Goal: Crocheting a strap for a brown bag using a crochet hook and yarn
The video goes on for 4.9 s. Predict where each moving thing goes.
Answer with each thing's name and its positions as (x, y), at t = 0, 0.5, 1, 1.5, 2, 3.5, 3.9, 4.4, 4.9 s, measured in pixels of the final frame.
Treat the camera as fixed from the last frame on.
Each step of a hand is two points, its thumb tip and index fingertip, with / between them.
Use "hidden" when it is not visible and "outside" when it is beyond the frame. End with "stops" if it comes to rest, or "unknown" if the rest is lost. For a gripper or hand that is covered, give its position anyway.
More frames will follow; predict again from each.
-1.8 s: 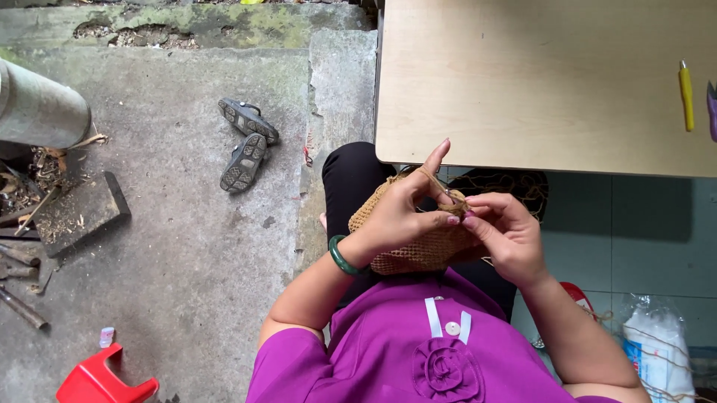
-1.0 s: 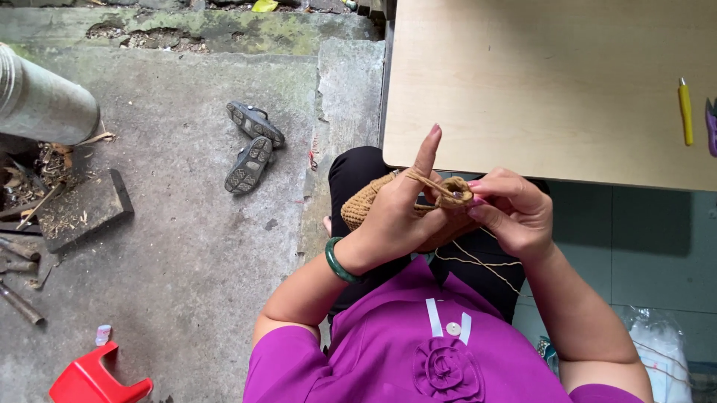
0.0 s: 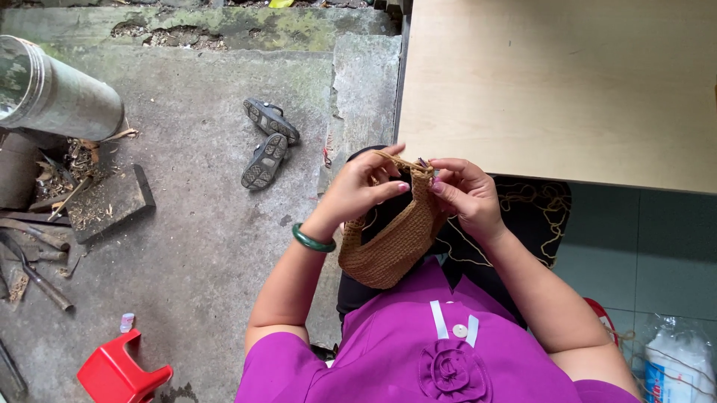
brown crocheted bag: (394, 241) (393, 243) (400, 245) (401, 245) (404, 246) (408, 249) stops
pink-handled crochet hook: (431, 177) (429, 181) (428, 186) (426, 186) (436, 188) (480, 205) (479, 210) (469, 202) (483, 207)
brown yarn: (394, 159) (397, 162) (394, 171) (390, 168) (393, 170) (432, 173) (442, 179) (436, 175) (443, 183)
left hand: (407, 189)/(402, 166) (405, 185)/(401, 143) (404, 182)/(407, 153) (415, 187)/(382, 135) (426, 190)/(377, 134) (443, 205)/(439, 129) (456, 220)/(456, 141) (449, 215)/(445, 146) (449, 221)/(452, 147)
right hand: (434, 184)/(434, 163) (429, 188)/(430, 167) (425, 191)/(425, 171) (424, 194)/(424, 170) (438, 196)/(444, 170) (483, 211)/(475, 198) (475, 211)/(453, 188) (471, 209)/(466, 190) (493, 211)/(481, 207)

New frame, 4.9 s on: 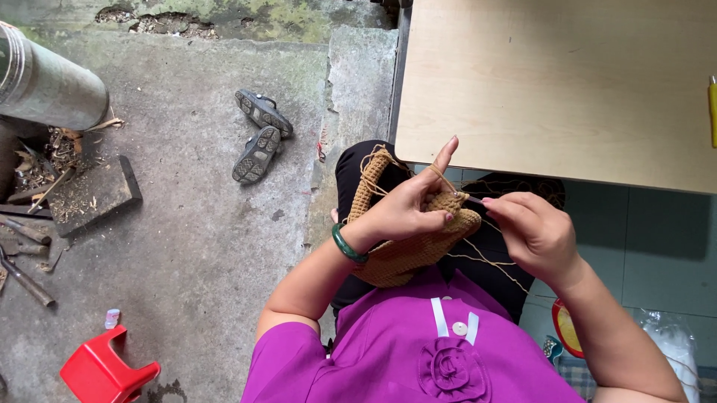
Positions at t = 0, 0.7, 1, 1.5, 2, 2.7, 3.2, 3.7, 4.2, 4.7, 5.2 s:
brown crocheted bag: (408, 249) (408, 249) (404, 253) (414, 256) (414, 256) (420, 244) (414, 245) (414, 252) (413, 252) (412, 252) (421, 243)
pink-handled crochet hook: (483, 203) (480, 208) (466, 213) (499, 220) (499, 217) (499, 213) (489, 223) (481, 210) (480, 205) (489, 224) (474, 204)
brown yarn: (443, 178) (450, 182) (442, 190) (449, 191) (441, 186) (441, 175) (445, 181) (450, 183) (440, 182) (451, 198) (446, 186)
left hand: (448, 216)/(452, 142) (456, 220)/(457, 203) (447, 225)/(451, 213) (455, 213)/(453, 210) (457, 215)/(455, 153) (447, 208)/(447, 130) (445, 223)/(465, 145) (466, 236)/(468, 148) (459, 222)/(456, 144) (443, 234)/(455, 223) (464, 203)/(468, 151)
right hand: (493, 206)/(481, 202) (481, 214)/(465, 195) (504, 219)/(468, 212) (511, 220)/(474, 207) (490, 216)/(466, 198) (505, 215)/(486, 207) (491, 230)/(469, 198) (484, 216)/(470, 187) (479, 217)/(478, 201) (518, 227)/(495, 223) (475, 212)/(465, 190)

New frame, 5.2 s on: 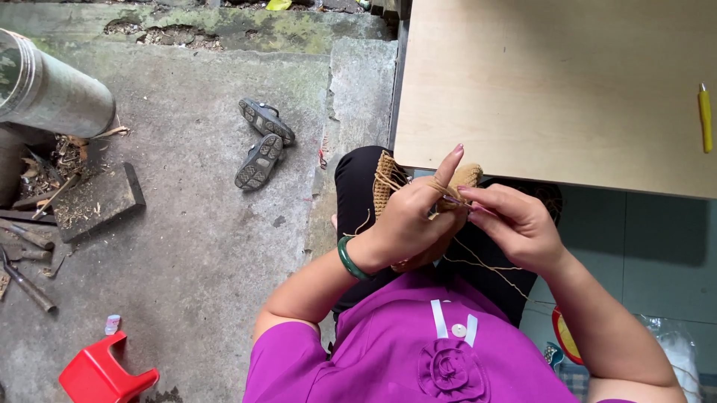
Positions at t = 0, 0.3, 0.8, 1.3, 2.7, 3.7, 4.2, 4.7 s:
brown crocheted bag: (419, 244) (382, 218) (389, 231) (396, 232) (393, 240) (383, 222) (399, 241) (397, 252)
pink-handled crochet hook: (470, 207) (434, 204) (452, 183) (460, 182) (474, 206) (450, 198) (458, 204) (478, 216)
brown yarn: (443, 189) (405, 205) (421, 166) (426, 167) (433, 178) (424, 189) (414, 175) (437, 183)
left hand: (460, 206)/(463, 154) (422, 200)/(424, 158) (430, 202)/(442, 140) (447, 188)/(452, 130) (445, 212)/(448, 152) (438, 204)/(423, 155) (438, 204)/(408, 136) (452, 213)/(447, 144)
right hand: (471, 215)/(461, 193) (439, 218)/(434, 203) (456, 190)/(452, 171) (464, 189)/(457, 166) (491, 209)/(457, 197) (454, 212)/(446, 194) (457, 210)/(456, 200) (482, 218)/(472, 197)

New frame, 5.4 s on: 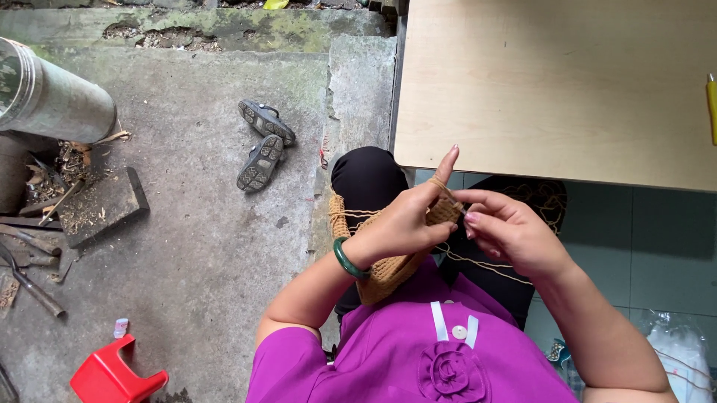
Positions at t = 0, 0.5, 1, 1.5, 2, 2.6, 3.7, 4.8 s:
brown crocheted bag: (397, 260) (394, 260) (395, 261) (395, 262) (396, 248) (395, 242) (393, 231) (392, 231)
pink-handled crochet hook: (467, 214) (473, 215) (474, 218) (475, 220) (478, 221) (480, 223) (484, 226) (486, 227)
brown yarn: (443, 187) (438, 189) (443, 192) (443, 193) (443, 193) (445, 196) (450, 202) (452, 206)
left hand: (451, 230)/(454, 152) (450, 230)/(451, 156) (452, 237)/(459, 160) (449, 236)/(458, 161) (459, 235)/(456, 155) (463, 229)/(456, 156) (463, 227)/(464, 165) (467, 221)/(474, 172)
right hand: (471, 215)/(453, 194) (474, 221)/(470, 212) (479, 224)/(473, 218) (485, 226)/(476, 221) (480, 229)/(468, 209) (483, 230)/(470, 206) stops

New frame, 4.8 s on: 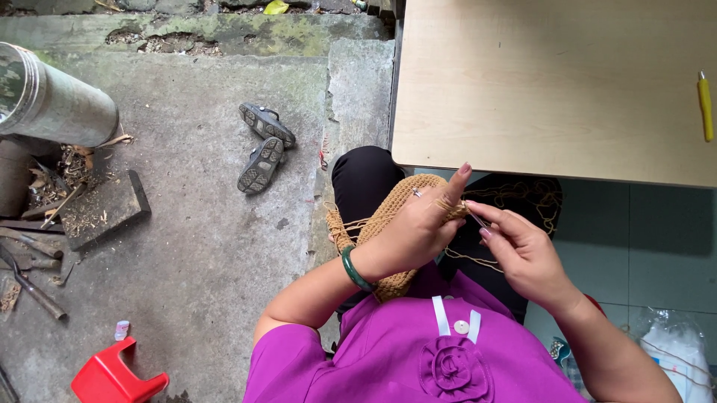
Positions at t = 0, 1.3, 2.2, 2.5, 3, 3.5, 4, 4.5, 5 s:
brown crocheted bag: (390, 229) (391, 259) (388, 259) (390, 257) (397, 261) (397, 261) (405, 262) (402, 249) (400, 246)
pink-handled crochet hook: (482, 225) (474, 230) (480, 241) (491, 241) (475, 217) (478, 204) (485, 227) (465, 227) (472, 224)
brown yarn: (448, 205) (447, 193) (457, 209) (460, 208) (453, 193) (450, 200) (456, 212) (423, 190) (445, 201)
left hand: (463, 220)/(469, 171) (454, 237)/(468, 148) (437, 239)/(489, 181) (445, 241)/(492, 182) (458, 230)/(472, 167) (459, 238)/(467, 173) (460, 202)/(467, 198) (410, 192)/(397, 192) (432, 212)/(444, 186)
right hand: (482, 230)/(468, 203) (483, 236)/(473, 226) (501, 244)/(485, 238) (501, 247)/(486, 237) (480, 224)/(474, 215) (487, 212)/(480, 203) (462, 237)/(459, 234) (463, 229)/(451, 228) (475, 226)/(461, 214)

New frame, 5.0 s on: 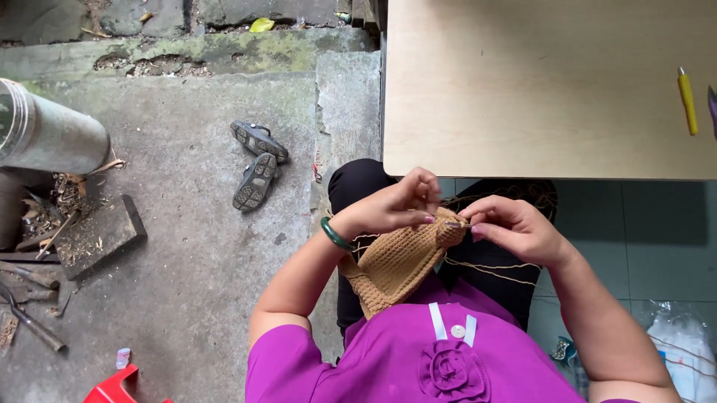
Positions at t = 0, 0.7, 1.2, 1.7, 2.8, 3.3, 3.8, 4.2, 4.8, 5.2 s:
brown crocheted bag: (400, 253) (397, 266) (396, 234) (405, 241) (395, 223) (393, 252) (391, 245) (392, 248) (397, 246) (398, 246)
pink-handled crochet hook: (470, 226) (483, 231) (452, 242) (459, 208) (430, 216) (419, 199) (414, 179) (413, 190) (415, 188) (419, 187)
brown yarn: (443, 205) (455, 209) (426, 231) (417, 197) (391, 240) (374, 190) (364, 168) (367, 174) (373, 167) (378, 168)
left hand: (430, 217)/(440, 191) (460, 236)/(471, 192) (434, 252)/(441, 222) (435, 202)/(426, 160) (408, 229)/(399, 214) (391, 201)/(367, 146) (395, 188)/(352, 124) (400, 200)/(359, 127) (399, 197)/(373, 120) (408, 202)/(382, 123)
right hand: (474, 228)/(459, 217) (473, 238)/(476, 219) (447, 243)/(454, 241) (447, 214)/(461, 189) (419, 230)/(423, 202) (412, 206)/(417, 181) (417, 188)/(425, 167) (414, 195)/(419, 173) (418, 191)/(412, 179) (417, 189)/(414, 181)

